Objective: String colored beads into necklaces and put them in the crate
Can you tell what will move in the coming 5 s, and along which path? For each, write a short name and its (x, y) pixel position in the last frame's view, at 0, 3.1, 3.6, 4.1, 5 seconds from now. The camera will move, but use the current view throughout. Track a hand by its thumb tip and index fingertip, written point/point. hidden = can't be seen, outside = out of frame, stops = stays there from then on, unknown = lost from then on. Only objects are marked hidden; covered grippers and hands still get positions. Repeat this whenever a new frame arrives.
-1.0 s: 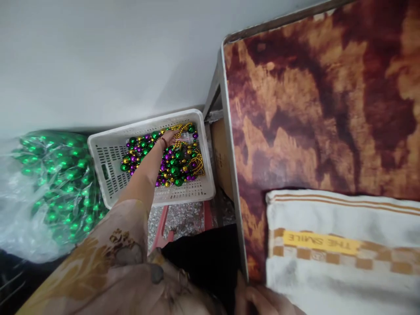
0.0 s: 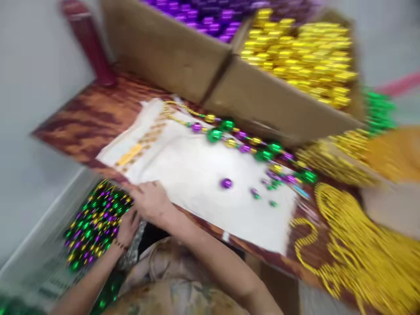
short gold bead strand: (303, 249) (303, 249) (303, 249) (303, 249) (261, 233)
thin white thread: hidden (206, 81) (262, 157) (367, 297) (329, 244)
left hand: (141, 210)/(142, 212) (192, 80)/(190, 85) unknown

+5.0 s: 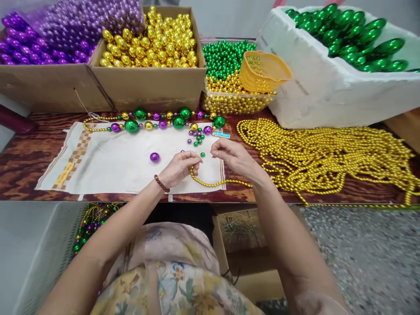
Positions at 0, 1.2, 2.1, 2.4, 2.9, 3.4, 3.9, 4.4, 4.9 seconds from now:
short gold bead strand: (210, 185) (204, 181) (193, 179) (195, 178) (209, 178) (212, 177) (197, 180) (197, 180) (204, 178)
thin white thread: (205, 157) (203, 171) (196, 162) (194, 161) (194, 162) (191, 160) (192, 160) (195, 164) (190, 165)
left hand: (203, 160)/(200, 162) (199, 168)/(199, 171) (198, 165)/(195, 165) (196, 164)/(194, 163) (195, 164)/(195, 168) (195, 161)/(196, 164) (194, 160)/(193, 165) (195, 163)/(192, 168) (185, 159)/(185, 164)
right hand: (213, 152)/(215, 155) (210, 169)/(210, 171) (202, 165)/(199, 160) (195, 166)/(189, 159) (197, 171)/(198, 164) (191, 162)/(190, 161) (192, 159)/(195, 162) (204, 154)/(207, 157) (229, 150)/(229, 151)

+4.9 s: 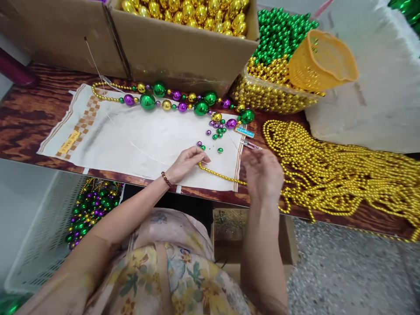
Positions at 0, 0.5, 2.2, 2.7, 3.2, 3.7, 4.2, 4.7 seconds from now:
short gold bead strand: (217, 174) (196, 155) hidden (174, 122) (144, 168) (116, 162) (160, 171) (149, 169)
long gold bead strand: (285, 205) (285, 205) hidden (361, 173) (257, 189) stops
thin white thread: (209, 160) (189, 153) hidden hidden (38, 101) (28, 117) (67, 133) (16, 103)
left hand: (207, 153)/(204, 158) (191, 140)/(192, 148) unknown
right hand: (260, 153)/(259, 153) (196, 157)/(193, 160) unknown

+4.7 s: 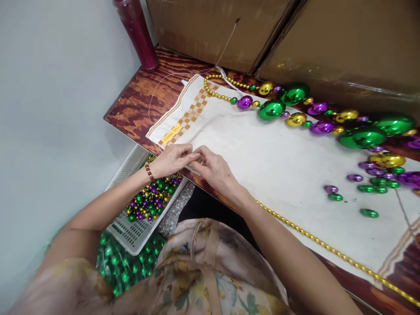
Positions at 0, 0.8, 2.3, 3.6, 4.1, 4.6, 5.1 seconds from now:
short gold bead strand: (269, 211) (220, 199) (218, 199) (223, 203) (225, 202) (251, 189) (266, 189)
long gold bead strand: (374, 275) outside outside (366, 301) (336, 288) (405, 312) outside
thin white thread: (156, 94) (182, 102) (199, 103) (197, 93) (183, 91) (222, 93) (226, 88)
left hand: (199, 153)/(185, 160) (177, 169)/(174, 172) (176, 169)/(173, 170) (179, 169)/(174, 170) (178, 168)/(173, 170) (202, 148)/(197, 148) (393, 257)/(375, 259)
right hand: (189, 160)/(192, 159) (288, 242)/(281, 239) (284, 245)/(277, 239) (277, 237)/(274, 238) (277, 236)/(273, 237) (323, 243)/(313, 240) (395, 258)/(375, 251)

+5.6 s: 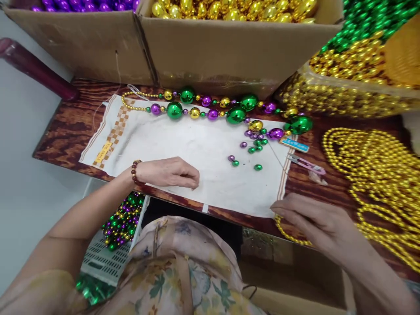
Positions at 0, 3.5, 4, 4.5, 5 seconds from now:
long gold bead strand: (290, 235) (321, 208) stops
thin white thread: (97, 109) (79, 86) (79, 89) hidden (273, 166)
left hand: (199, 184)/(191, 192) (16, 130)/(8, 144) (13, 82)/(30, 108) (164, 127)/(172, 115) (238, 150)/(233, 158)

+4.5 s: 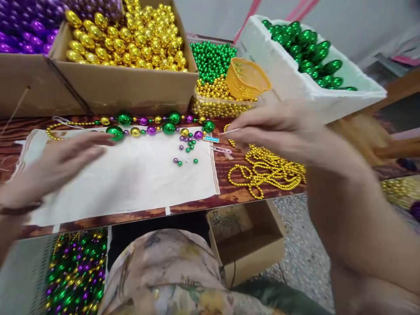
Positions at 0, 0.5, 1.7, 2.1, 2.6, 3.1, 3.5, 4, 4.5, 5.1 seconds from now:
pink thread snips: (222, 151) (222, 151) (224, 177) (213, 175) (174, 176) (143, 164) (141, 164) (209, 163) (218, 147) (221, 153)
thin white thread: (131, 138) (171, 156) (161, 152) (160, 153) (139, 150) (130, 162) (132, 160) (36, 124) (36, 124) hidden
left hand: (102, 148)/(109, 137) (169, 152)/(170, 159) (161, 147)/(161, 154) (159, 147)/(159, 155) (129, 142)/(130, 149) (124, 152)/(127, 153) (133, 155)/(135, 155) (127, 148)/(134, 150) (245, 224)/(249, 233) (291, 273)/(290, 265)
right hand: (233, 135)/(232, 146) (214, 141)/(215, 147) (224, 177)/(219, 173) (215, 177)/(213, 176) (175, 180)/(171, 173) (140, 168)/(140, 168) (139, 167)/(136, 169) (206, 166)/(206, 164) (219, 151)/(217, 148) (227, 149)/(222, 146)

